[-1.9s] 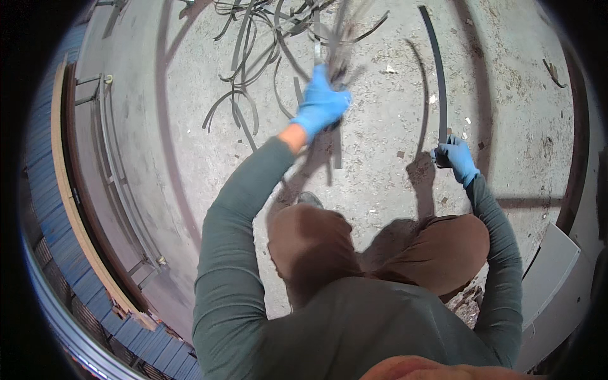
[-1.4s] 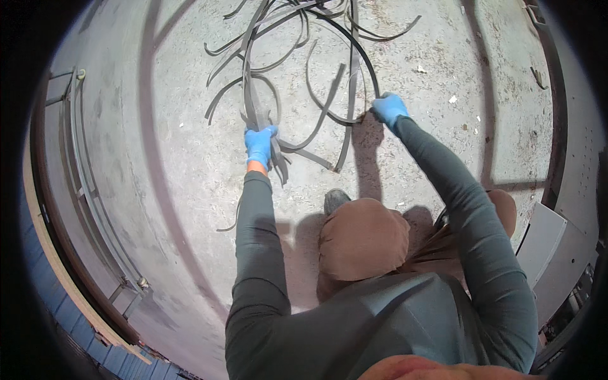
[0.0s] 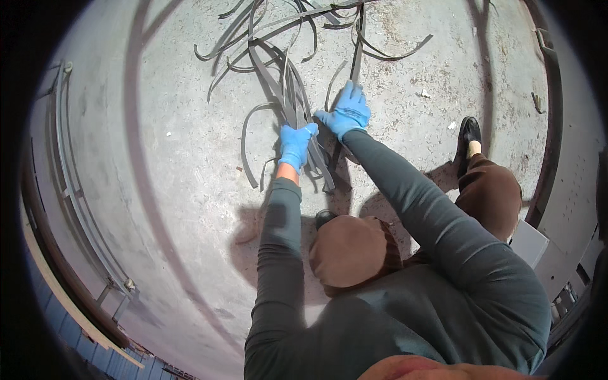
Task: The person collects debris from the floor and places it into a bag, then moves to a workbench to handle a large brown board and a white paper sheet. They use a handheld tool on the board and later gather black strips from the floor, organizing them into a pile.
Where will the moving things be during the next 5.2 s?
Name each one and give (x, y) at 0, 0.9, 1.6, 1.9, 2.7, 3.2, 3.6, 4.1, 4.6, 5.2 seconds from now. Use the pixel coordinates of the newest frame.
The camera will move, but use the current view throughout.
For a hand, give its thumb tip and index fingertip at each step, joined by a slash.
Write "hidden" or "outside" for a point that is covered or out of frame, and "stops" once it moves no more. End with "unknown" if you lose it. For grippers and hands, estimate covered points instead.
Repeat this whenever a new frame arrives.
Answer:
bundle of black and grey strips: (293, 100) (305, 107) (310, 92) (324, 98) (293, 65) (305, 14) outside outside (262, 0) outside
curved dark strip: (399, 57) (399, 57) (399, 57) (399, 57) (384, 68) (470, 50) (528, 104) (524, 103) (517, 96) (510, 97)
left hand: (316, 125)/(311, 123) (326, 117)/(333, 116) (336, 134)/(336, 134) (351, 148)/(346, 144) (324, 104)/(318, 99) (322, 63)/(313, 60) (333, 34)/(321, 33) outside (248, 33)/(233, 31) (282, 16)/(259, 14)
right hand: (329, 106)/(357, 80) (329, 131)/(321, 126) (302, 137)/(304, 133) (278, 158)/(278, 155) (385, 74)/(385, 73) (482, 56)/(481, 53) (535, 105)/(536, 109) (525, 105)/(527, 105) (524, 95)/(524, 97) (517, 101)/(517, 102)

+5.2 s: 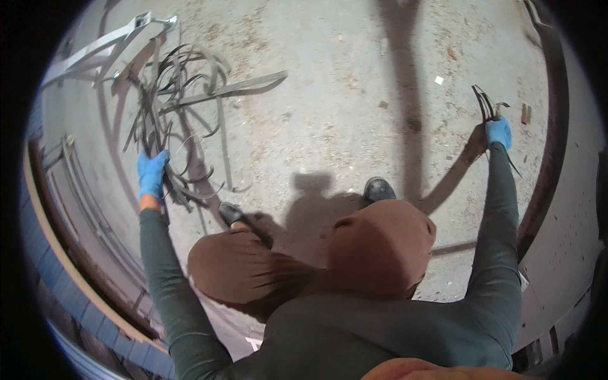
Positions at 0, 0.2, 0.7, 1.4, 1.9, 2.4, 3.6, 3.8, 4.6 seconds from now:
bundle of black and grey strips: (160, 119) (151, 119) (152, 124) (178, 120) (160, 146) (153, 158) (165, 149) (167, 150) (182, 150)
curved dark strip: (486, 109) (462, 86) (237, 39) hidden hidden hidden hidden hidden hidden
left hand: (163, 152)/(155, 147) (159, 147)/(151, 143) (162, 141)/(161, 142) (176, 131)/(192, 128) (172, 166)/(179, 157) (159, 173)/(171, 161) (173, 158)/(182, 151) (174, 156)/(182, 150) (189, 162)/(195, 157)
right hand: (492, 119)/(494, 117) (462, 88)/(463, 88) (240, 49)/(254, 46) (189, 134)/(210, 128) (171, 173)/(175, 149) (167, 179)/(170, 165) (175, 162)/(174, 158) (174, 161)/(175, 152) (176, 163)/(184, 157)

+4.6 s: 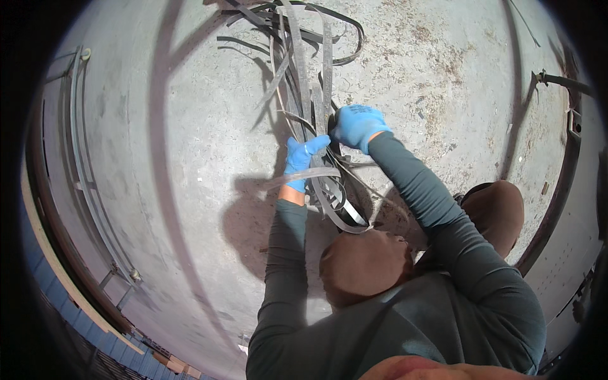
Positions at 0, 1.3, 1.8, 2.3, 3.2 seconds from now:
bundle of black and grey strips: (304, 119) (296, 104) (296, 103) (295, 102) (292, 99)
right hand: (336, 136)/(344, 133) (348, 114)/(351, 110) (352, 96)/(360, 97) (326, 48)/(328, 44) (353, 55)/(360, 50)

